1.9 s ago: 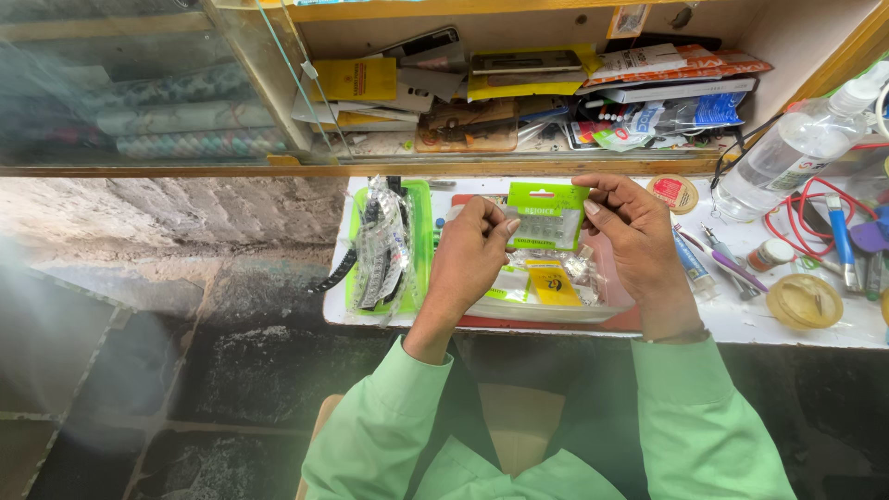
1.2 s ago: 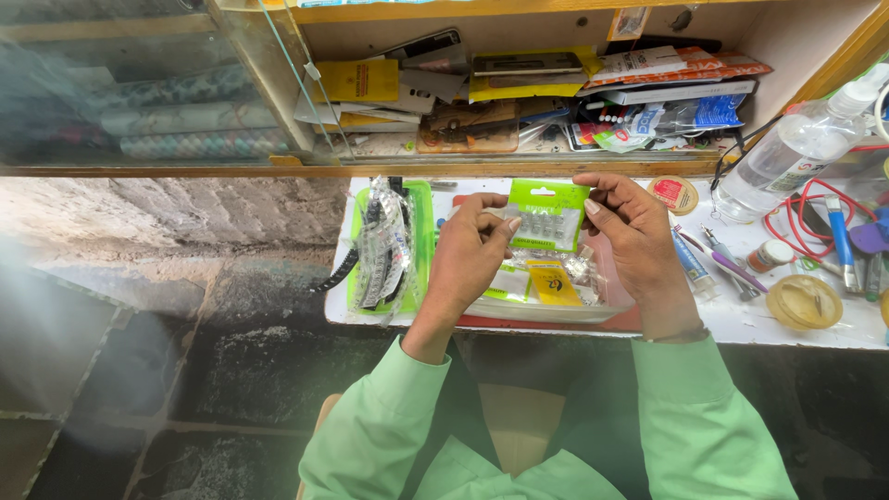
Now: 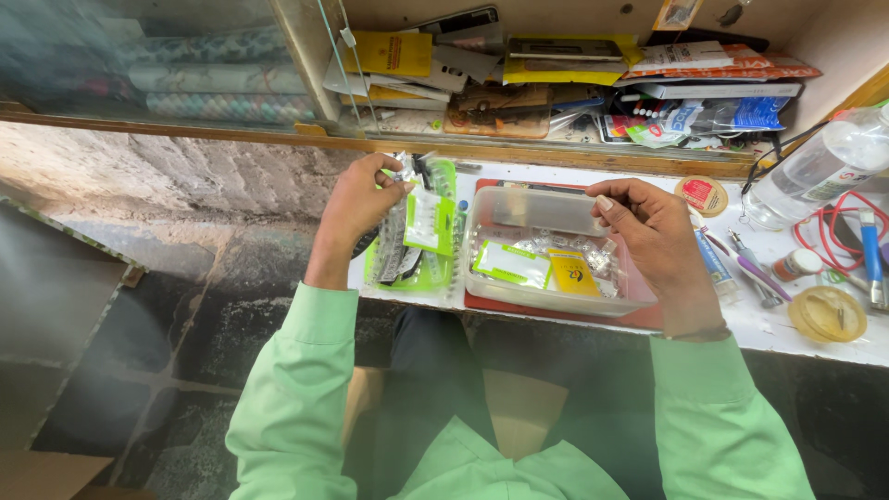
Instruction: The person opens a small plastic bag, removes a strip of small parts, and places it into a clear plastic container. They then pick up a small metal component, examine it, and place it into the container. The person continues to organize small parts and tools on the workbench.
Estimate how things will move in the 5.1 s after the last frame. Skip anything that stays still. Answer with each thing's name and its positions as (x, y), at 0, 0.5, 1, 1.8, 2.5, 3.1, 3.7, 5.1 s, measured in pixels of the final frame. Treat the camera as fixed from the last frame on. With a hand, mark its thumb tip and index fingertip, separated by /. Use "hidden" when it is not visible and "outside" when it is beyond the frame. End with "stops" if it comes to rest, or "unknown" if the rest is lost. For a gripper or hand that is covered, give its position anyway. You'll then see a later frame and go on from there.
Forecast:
green header packet of small parts: (429, 221) (437, 221) (447, 222) stops
yellow parts packet: (572, 274) (572, 274) (577, 267) (579, 223) (549, 202) (561, 194) (641, 167) hidden
left hand: (407, 187)/(395, 169) (471, 207)/(467, 200) (535, 226)/(535, 211) (556, 217)/(559, 207) (528, 187)/(531, 178) (528, 187)/(527, 183) (539, 181)/(529, 187) (533, 187)/(527, 191)
right hand: (603, 203)/(591, 195) (571, 239)/(572, 225) (577, 277)/(560, 238) (602, 211)/(594, 184) (557, 281)/(540, 244) (576, 234)/(574, 204) (662, 191)/(670, 177) unknown

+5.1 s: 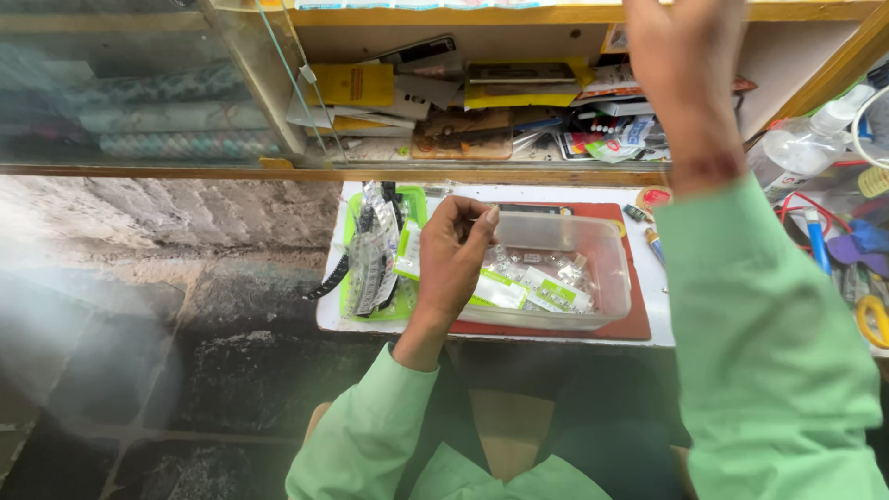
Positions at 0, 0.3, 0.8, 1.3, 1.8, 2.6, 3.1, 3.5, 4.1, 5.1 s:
white and green parts packet: (497, 290) (497, 290) (497, 290) (497, 290) (512, 278) (537, 258) (505, 223) (498, 215) (503, 211) (477, 192)
white and green parts packet: (556, 292) (556, 292) (553, 291) (550, 290) (504, 295) stops
clear bag with blue writing: hidden hidden hidden hidden (513, 280) (513, 280) (513, 280) (513, 280) (511, 281) (546, 216)
left hand: (492, 213)/(487, 217) (491, 213)/(487, 215) (492, 219)/(488, 218) (482, 238)/(479, 231) (508, 251)/(506, 229) (513, 262)/(520, 257) (485, 233)/(487, 225) (484, 219)/(476, 207) (483, 224)/(464, 186) (482, 214)/(483, 206)

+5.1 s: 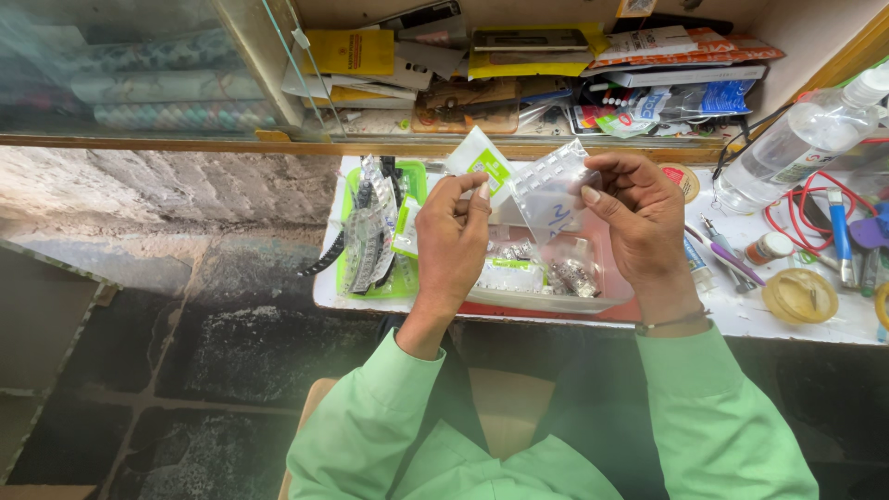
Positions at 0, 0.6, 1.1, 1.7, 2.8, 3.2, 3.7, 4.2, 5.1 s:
white and green parts packet: (481, 165) (493, 166) (464, 159) (463, 159) (462, 153) (491, 161) (489, 163) (495, 165) (499, 162)
white and green parts packet: (511, 275) (511, 275) (511, 275) (500, 276) (534, 233) (538, 235) (528, 259) (529, 272) (529, 272)
clear bag with blue writing: (553, 192) (535, 202) (503, 204) (499, 211) (484, 192) (513, 200) (512, 215) (514, 218) (519, 222)
clear strip of small metal parts: hidden hidden hidden hidden (541, 193) (544, 188) (521, 190) (540, 190) (532, 200)
left hand: (485, 189)/(487, 181) (507, 206)/(492, 186) (472, 196)/(486, 181) (469, 198)/(484, 178) (478, 194)/(476, 177) (511, 201)/(505, 187) (499, 191)/(499, 196) (501, 194)/(503, 199) (517, 219)/(510, 188)
right hand: (589, 193)/(592, 163) (566, 207)/(566, 173) (547, 237)/(547, 223) (535, 287)/(526, 252) (562, 211)/(562, 167) (557, 211)/(559, 170) (547, 226)/(546, 191) (563, 210)/(558, 185) (574, 217)/(564, 204)

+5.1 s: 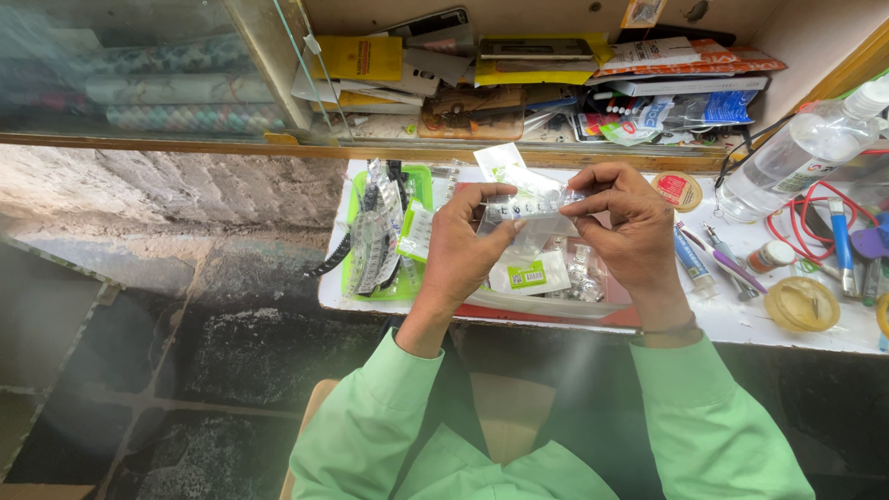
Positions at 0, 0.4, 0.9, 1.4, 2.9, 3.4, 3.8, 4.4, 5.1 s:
white and green parts packet: (503, 167) (506, 164) (500, 166) (504, 172) (530, 246) hidden hidden hidden hidden
clear bag with blue writing: (525, 222) (525, 222) (525, 226) (525, 225) (550, 255) hidden hidden hidden hidden
clear strip of small metal parts: (535, 204) (535, 207) (547, 204) (550, 204) (644, 283) (612, 245) (565, 170) (565, 176) (556, 174)
left hand: (520, 223)/(513, 193) (525, 225)/(514, 195) (526, 224)/(514, 190) (531, 225)/(513, 195) (534, 233)/(523, 234) (599, 247)/(585, 208) (562, 183)/(557, 147) (558, 186)/(553, 139) (550, 184)/(552, 151)
right hand: (576, 222)/(566, 209) (577, 221)/(571, 206) (575, 214)/(588, 165) (579, 212)/(596, 163) (654, 310)/(712, 280) (594, 284)/(646, 241) (571, 224)/(604, 166) (583, 213)/(585, 173) (583, 211)/(589, 169)

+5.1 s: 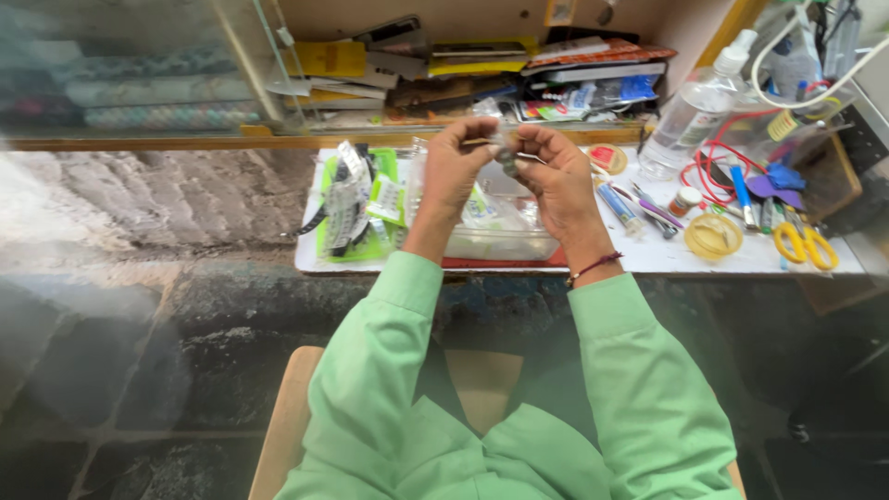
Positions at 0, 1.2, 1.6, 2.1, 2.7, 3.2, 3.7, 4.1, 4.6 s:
clear strip of small metal parts: (499, 139) (495, 161) (481, 155) stops
tiny metal component: hidden (602, 188) (527, 153) (519, 163) (512, 165) (507, 170) stops
left hand: (496, 150)/(495, 124) (491, 164)/(498, 141) (475, 157)/(479, 132) stops
right hand: (521, 162)/(522, 130) (608, 196)/(608, 190) (531, 152)/(525, 144) (524, 167)/(516, 154) (518, 168)/(513, 154) (511, 174)/(510, 151) (510, 178)/(507, 157) (517, 175)/(511, 163) (518, 174)/(510, 164)

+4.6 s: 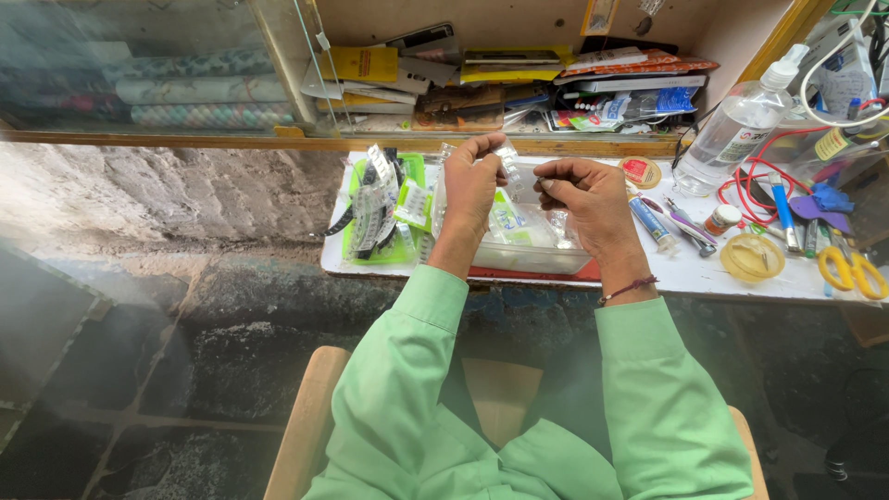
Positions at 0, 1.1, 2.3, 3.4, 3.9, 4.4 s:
clear strip of small metal parts: (507, 158) (517, 154) (521, 155) (525, 134) stops
left hand: (497, 158)/(503, 138) (506, 162)/(514, 135) (513, 165)/(524, 140) (526, 157)/(526, 136) (529, 157)/(530, 144) (528, 151)/(528, 144)

